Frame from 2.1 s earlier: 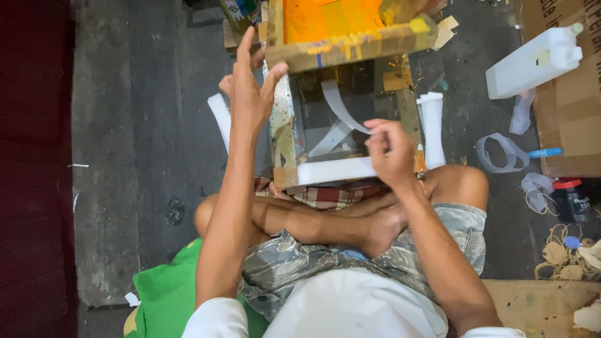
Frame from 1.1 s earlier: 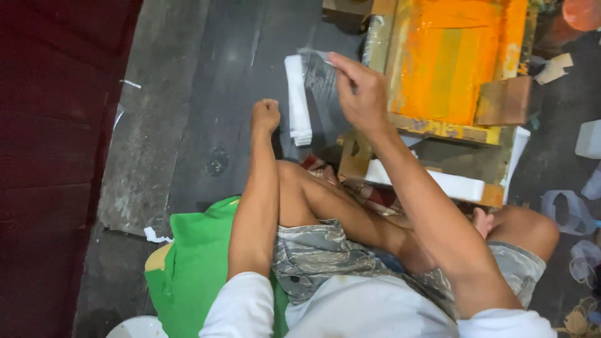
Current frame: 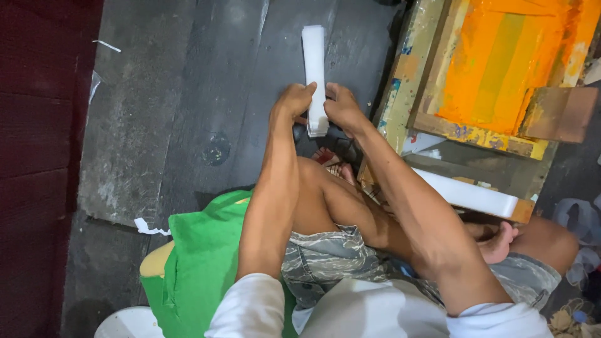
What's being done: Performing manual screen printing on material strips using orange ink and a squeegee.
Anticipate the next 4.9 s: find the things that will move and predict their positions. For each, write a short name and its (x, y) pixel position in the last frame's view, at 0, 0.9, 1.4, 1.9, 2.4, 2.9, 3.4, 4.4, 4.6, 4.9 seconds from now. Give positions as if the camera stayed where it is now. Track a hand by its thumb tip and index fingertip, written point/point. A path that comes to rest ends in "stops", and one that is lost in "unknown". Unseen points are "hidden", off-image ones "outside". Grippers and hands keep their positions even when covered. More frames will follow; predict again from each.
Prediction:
translucent white strip: hidden hidden hidden (525, 224) (540, 220) (539, 230) (478, 205) (488, 213) (470, 211) (457, 205)
left hand: (314, 84)/(307, 94) (423, 130)/(422, 128) (486, 217)/(491, 199) (529, 214)/(530, 210) (499, 216)/(499, 206) (478, 209)/(485, 206) (414, 183)/(420, 184) (462, 189)/(472, 187) (450, 187)/(459, 184) (419, 166)/(429, 161)
right hand: (325, 105)/(327, 84) (484, 201)/(493, 162) (598, 249)/outside (585, 239)/(600, 220) (588, 225)/(581, 218) (492, 217)/(485, 197) (532, 220)/(528, 204) (523, 225)/(515, 210) (504, 220)/(498, 232) (502, 233)/(490, 233)

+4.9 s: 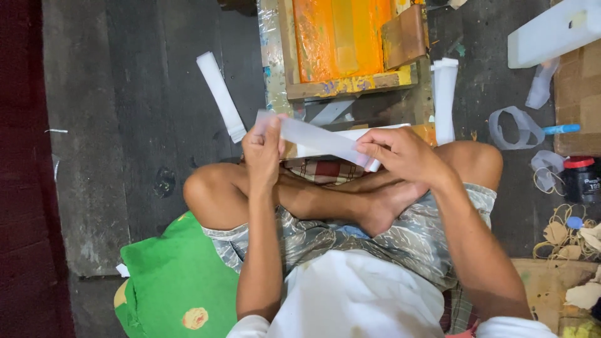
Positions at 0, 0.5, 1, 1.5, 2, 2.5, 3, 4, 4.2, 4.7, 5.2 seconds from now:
translucent white strip: (317, 140) (343, 160) (366, 146) (377, 128) (358, 147) (369, 151) (386, 144) (358, 85) (359, 93) (326, 112) (361, 95)
left hand: (273, 120)/(284, 114) (357, 134)/(365, 148) (336, 159)/(337, 160) (324, 132)/(329, 133) (307, 154)/(311, 154) (303, 150)/(316, 146) (315, 153)/(327, 142) (294, 92)/(304, 90) (294, 93)/(302, 93) (366, 103)/(367, 91) (303, 94)/(312, 89)
right hand: (359, 148)/(356, 152) (375, 122)/(365, 113) (416, 120)/(409, 118) (421, 119)/(418, 130) (396, 130)/(388, 161) (415, 141)/(403, 163) (435, 131)/(411, 152) (395, 78)/(391, 87) (405, 93)/(402, 93) (387, 105)/(376, 99) (413, 97)/(407, 90)

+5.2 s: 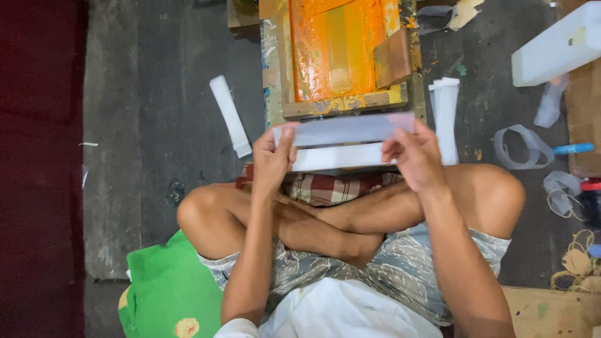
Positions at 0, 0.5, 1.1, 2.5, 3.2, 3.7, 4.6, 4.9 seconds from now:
translucent white strip: (345, 130) (322, 125) (308, 130) (326, 132) (342, 134) (325, 134) (345, 181) (310, 145)
left hand: (288, 131)/(297, 125) (271, 128)/(281, 124) (308, 152)/(318, 139) (286, 127)/(295, 119) (295, 134)/(307, 130) (276, 146)/(285, 138) (316, 126)/(321, 136) (260, 114)/(268, 126)
right hand: (396, 130)/(391, 124) (359, 114)/(357, 127) (360, 145)/(364, 124) (373, 134)/(364, 122) (395, 133)/(384, 123) (367, 118)/(362, 125) (325, 132)/(317, 101) (340, 160)/(332, 135)

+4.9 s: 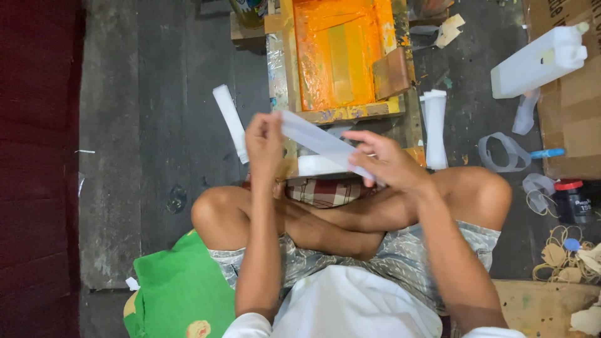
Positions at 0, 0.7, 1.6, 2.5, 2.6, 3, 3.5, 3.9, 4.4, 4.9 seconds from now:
wooden printing screen with orange ink: (338, 54) (338, 54) (340, 53) (346, 4) (346, 2) outside (342, 1) outside (341, 21) (338, 48)
translucent white strip: (324, 144) (315, 152) (370, 137) (337, 93) (341, 88) (341, 84) (344, 83) (343, 84) (344, 99) hidden
left hand: (277, 115)/(283, 126) (340, 148)/(345, 137) (302, 126)/(284, 114) (285, 56)/(276, 54) (286, 55)/(277, 52) (283, 46)/(274, 46) (283, 49)/(274, 50) (283, 50)/(274, 51) (289, 79)/(279, 77) (299, 123)/(293, 116)
right hand: (353, 158)/(345, 134) (374, 144)/(369, 137) (419, 145)/(410, 140) (353, 138)/(347, 129) (351, 136)/(346, 124) (349, 138)/(344, 125) (350, 135)/(344, 120) (349, 135)/(344, 121) (355, 141)/(350, 129) (361, 146)/(354, 135)

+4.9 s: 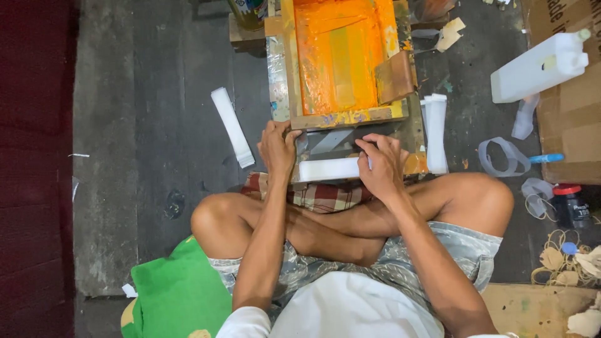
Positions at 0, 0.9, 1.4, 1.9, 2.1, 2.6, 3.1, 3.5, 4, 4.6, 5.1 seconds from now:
brown wooden squeegee: (395, 77) (376, 64) (336, 41) (344, 103) (345, 95) (342, 35) (345, 90) (346, 96) (341, 34) (348, 97) (349, 79)
left hand: (299, 131)/(293, 123) (295, 65)/(285, 52) (299, 63)/(298, 54) (295, 67)/(290, 57) (300, 70)/(299, 55) (297, 68)/(295, 57) (299, 68)/(293, 56) stops
right hand: (363, 154)/(356, 143) (372, 75)/(380, 70) (344, 47)/(337, 37) (354, 108)/(346, 100) (355, 104)/(353, 85) (346, 44)/(349, 29) (355, 92)/(352, 80) (357, 103)/(355, 87) (346, 46)/(348, 30) (357, 100)/(355, 86) (354, 89)/(354, 72)

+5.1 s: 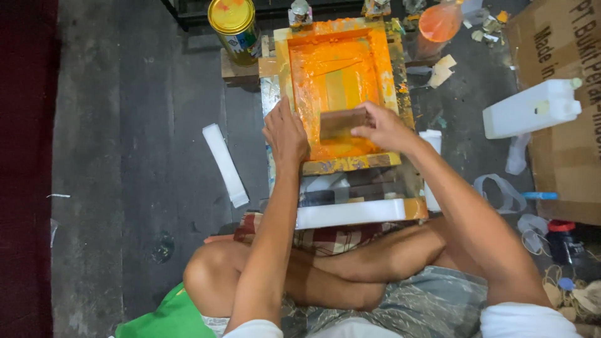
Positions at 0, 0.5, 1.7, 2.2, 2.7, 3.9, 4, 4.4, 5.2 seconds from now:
brown wooden squeegee: (345, 124) (337, 81) (339, 78) (345, 122) (349, 139) (352, 152) (351, 148) (343, 103) (351, 146)
right hand: (351, 134)/(350, 116) (344, 84)/(347, 75) (351, 87)/(349, 73) (353, 128)/(352, 114) (358, 149)/(357, 129) (362, 159)/(362, 146) (362, 153)/(360, 140) (350, 114)/(350, 95) (361, 152)/(362, 140)

